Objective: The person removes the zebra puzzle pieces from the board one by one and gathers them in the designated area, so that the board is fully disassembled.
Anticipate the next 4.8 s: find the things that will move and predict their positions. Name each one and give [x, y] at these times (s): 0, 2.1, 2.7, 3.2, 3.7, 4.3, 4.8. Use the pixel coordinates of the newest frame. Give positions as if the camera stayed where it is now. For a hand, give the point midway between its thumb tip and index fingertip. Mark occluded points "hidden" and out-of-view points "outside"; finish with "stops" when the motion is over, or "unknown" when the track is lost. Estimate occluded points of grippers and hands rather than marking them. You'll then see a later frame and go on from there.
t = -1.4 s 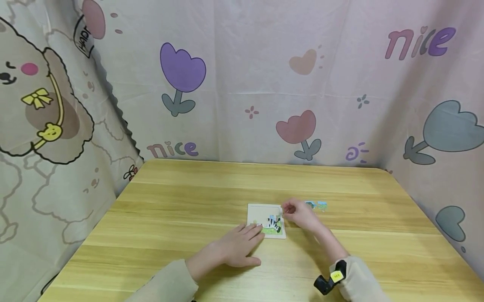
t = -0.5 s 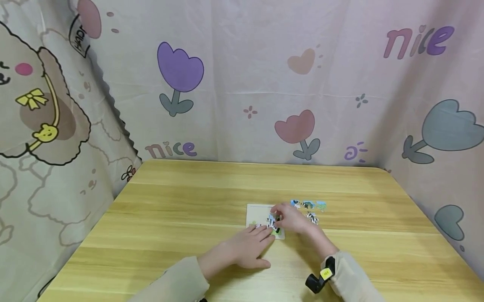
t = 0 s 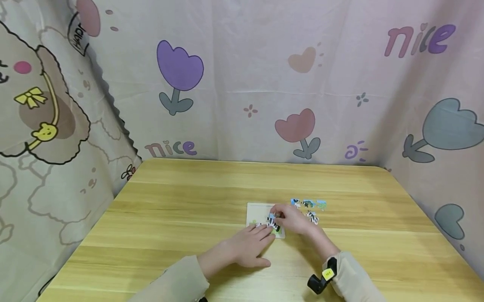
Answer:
blue zebra-striped puzzle piece: [273, 220] [323, 218] stops
right hand: [267, 219] [324, 217] [319, 206] [285, 207] [256, 222] [251, 228] [250, 229]

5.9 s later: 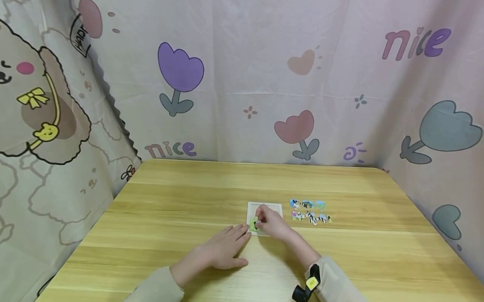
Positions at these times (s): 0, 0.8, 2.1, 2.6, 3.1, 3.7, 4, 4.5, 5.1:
green corner puzzle piece with one hoof: [256, 225] [291, 222] [299, 231] stops
right hand: [252, 224] [285, 221] [298, 229] [296, 235] [293, 229] [265, 228] [264, 230] [265, 228] [270, 222]

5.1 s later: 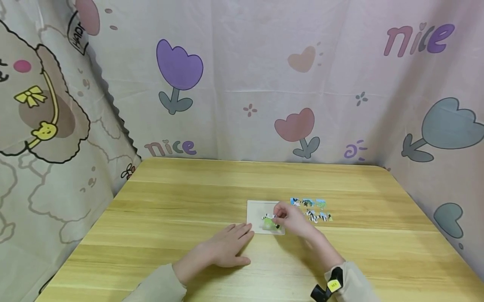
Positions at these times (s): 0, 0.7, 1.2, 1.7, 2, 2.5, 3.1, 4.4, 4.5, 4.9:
green edge puzzle piece with zebra belly: [268, 221] [305, 218] [317, 229] stops
green corner puzzle piece with zebra legs: [278, 226] [278, 226] [278, 226] [278, 226] [278, 226] [278, 226] [277, 222] [308, 220] [315, 221] [330, 230]
right hand: [270, 221] [304, 219] [315, 229] [314, 230] [310, 225] [279, 220] [271, 227] [306, 216] [311, 217] [324, 227]

